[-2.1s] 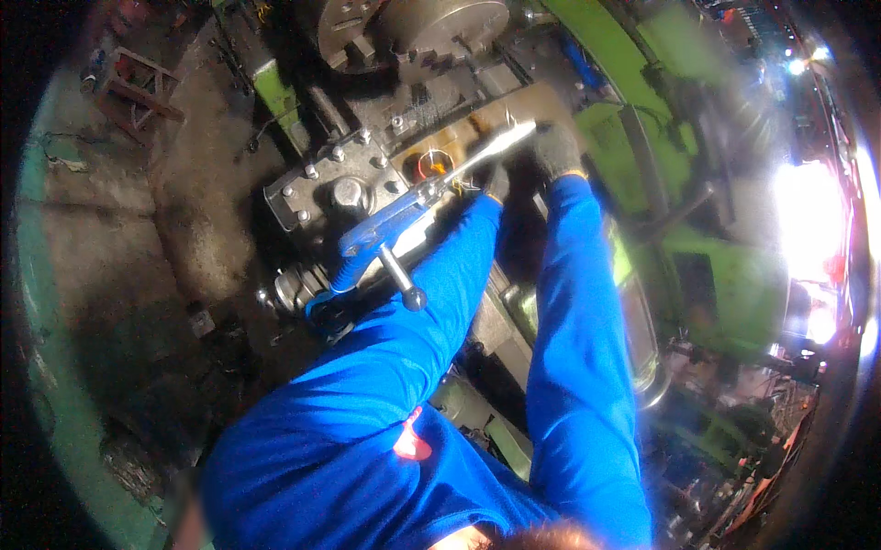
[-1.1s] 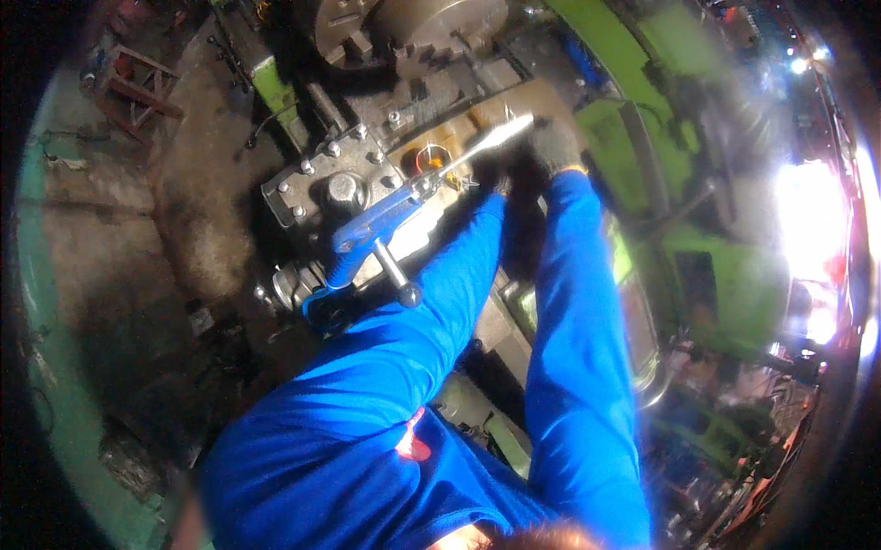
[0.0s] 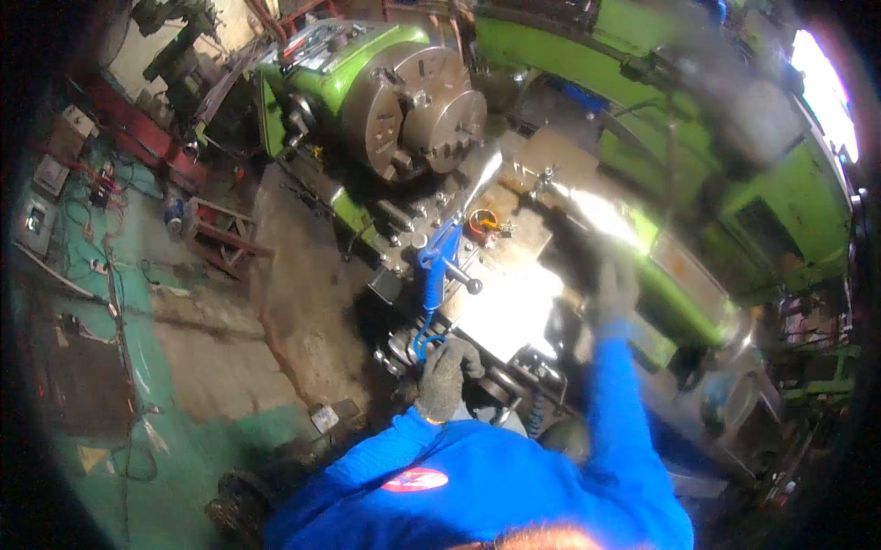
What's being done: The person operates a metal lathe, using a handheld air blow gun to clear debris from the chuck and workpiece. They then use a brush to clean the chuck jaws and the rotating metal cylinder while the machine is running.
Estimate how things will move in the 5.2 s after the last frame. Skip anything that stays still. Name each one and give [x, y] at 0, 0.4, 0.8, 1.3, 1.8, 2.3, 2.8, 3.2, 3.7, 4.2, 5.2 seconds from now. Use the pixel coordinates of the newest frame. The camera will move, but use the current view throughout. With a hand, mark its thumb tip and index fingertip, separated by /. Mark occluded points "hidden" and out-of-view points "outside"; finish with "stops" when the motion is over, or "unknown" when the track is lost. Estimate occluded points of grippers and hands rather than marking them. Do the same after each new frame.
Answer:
left hand: [463, 347]/[474, 364] [373, 325]/[381, 334] [339, 348]/[337, 344] [332, 350]/[331, 344] [327, 415]/[327, 409] [328, 413]/[330, 410] [323, 415]/[325, 412] [321, 414]/[322, 412] [324, 399]/[325, 397] [331, 320]/[332, 316] [366, 236]/[373, 234]
right hand: [608, 260]/[606, 247] [584, 404]/[576, 403] [534, 394]/[539, 386] [549, 244]/[555, 223] [543, 173]/[551, 169] [544, 161]/[543, 159] [551, 182]/[553, 174] [555, 175]/[557, 161] [580, 278]/[590, 265] [535, 441]/[542, 443] [542, 405]/[548, 408]

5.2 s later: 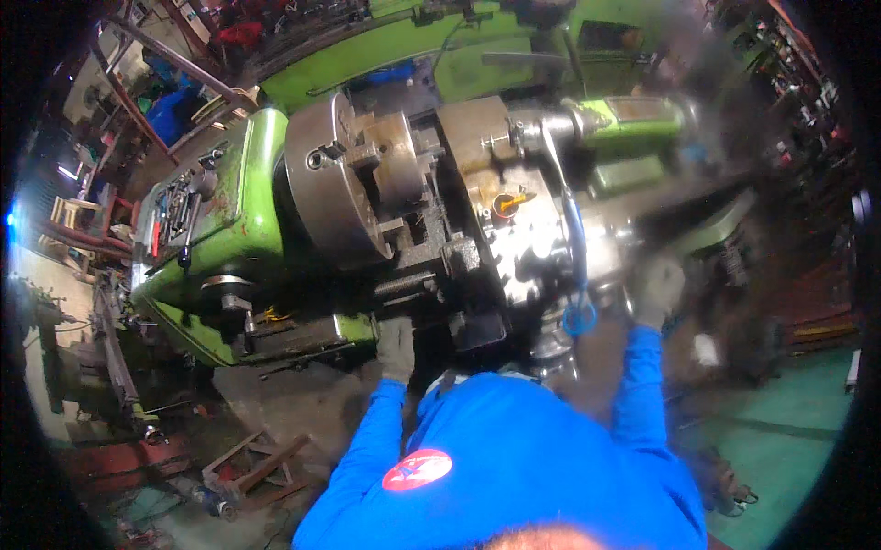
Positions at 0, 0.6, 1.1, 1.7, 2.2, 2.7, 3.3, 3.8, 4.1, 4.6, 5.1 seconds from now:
left hand: [409, 328]/[408, 321] [443, 221]/[436, 215] [512, 143]/[510, 125] [516, 135]/[514, 128] [518, 134]/[507, 131] [509, 146]/[491, 138] [385, 117]/[363, 113] [346, 117]/[329, 121] [354, 115]/[337, 113] [346, 118]/[329, 119] [346, 119]/[332, 120]
right hand: [657, 262]/[659, 261] [629, 155]/[634, 149] [562, 94]/[577, 90] [563, 95]/[574, 95] [563, 98]/[573, 100] [560, 99]/[572, 99] [591, 106]/[602, 98] [583, 227]/[585, 223] [587, 209]/[583, 203] [535, 121]/[540, 111] [525, 131]/[527, 124]

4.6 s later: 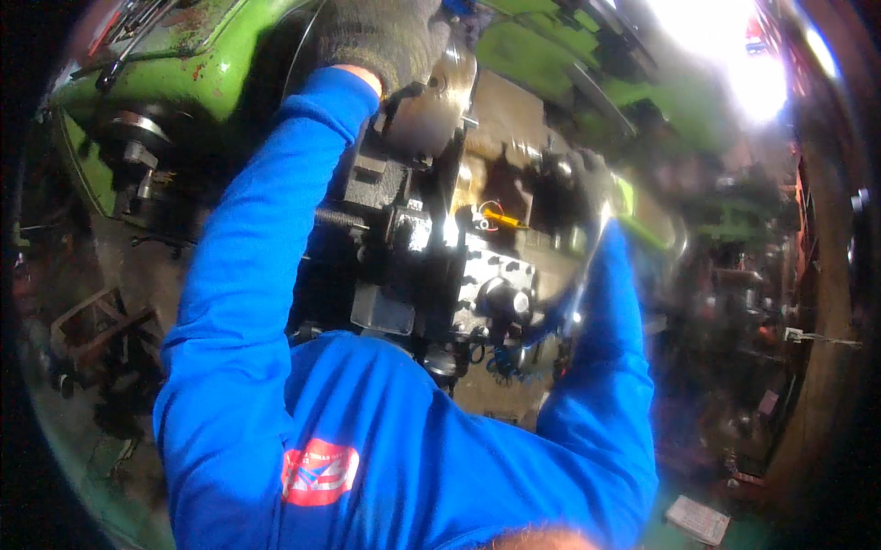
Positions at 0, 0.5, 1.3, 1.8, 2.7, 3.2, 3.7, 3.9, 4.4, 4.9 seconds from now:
right hand: [570, 156]/[578, 150] [557, 160]/[562, 154] [566, 167]/[574, 154] [570, 142]/[582, 128] [573, 174]/[566, 162] [571, 172]/[566, 162] [562, 169]/[556, 158] [565, 162]/[560, 155] [563, 148]/[566, 129] [632, 145]/[641, 133]

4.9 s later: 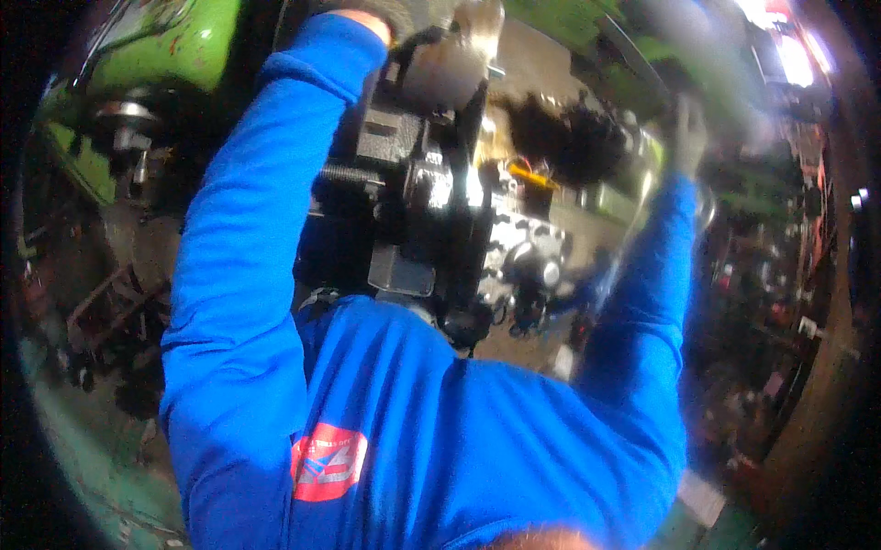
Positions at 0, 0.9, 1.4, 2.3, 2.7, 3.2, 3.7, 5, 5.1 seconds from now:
steel drill chuck with bit: [593, 124] [593, 124] [585, 122] [581, 116] [578, 113] [580, 110] [580, 113] [590, 122] [590, 122]
right hand: [666, 104]/[676, 93] [565, 235]/[574, 227] [587, 110]/[597, 116] [575, 105]/[577, 101] [573, 105]/[572, 100] [576, 102]/[579, 100] [576, 102]/[578, 94] [557, 257]/[557, 253] [539, 265]/[541, 258]

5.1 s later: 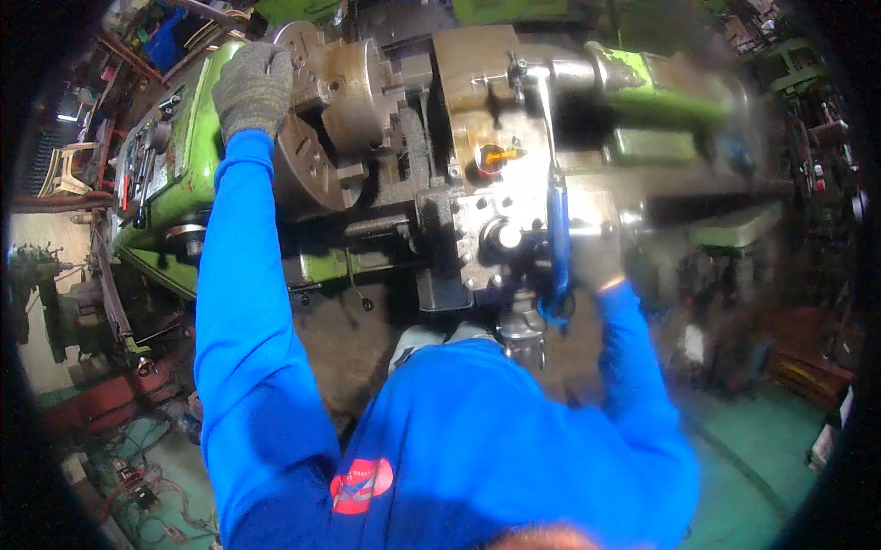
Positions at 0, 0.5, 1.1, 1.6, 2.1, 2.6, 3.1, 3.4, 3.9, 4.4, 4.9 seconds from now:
right hand: [562, 240]/[563, 233] [588, 201]/[588, 200] [558, 68]/[549, 48] [566, 48]/[573, 37] [553, 55]/[557, 46] [547, 57]/[559, 54] [515, 36]/[524, 24] [523, 0]/outside [545, 59]/[549, 47] [530, 66]/[532, 64] [516, 38]/[526, 22]

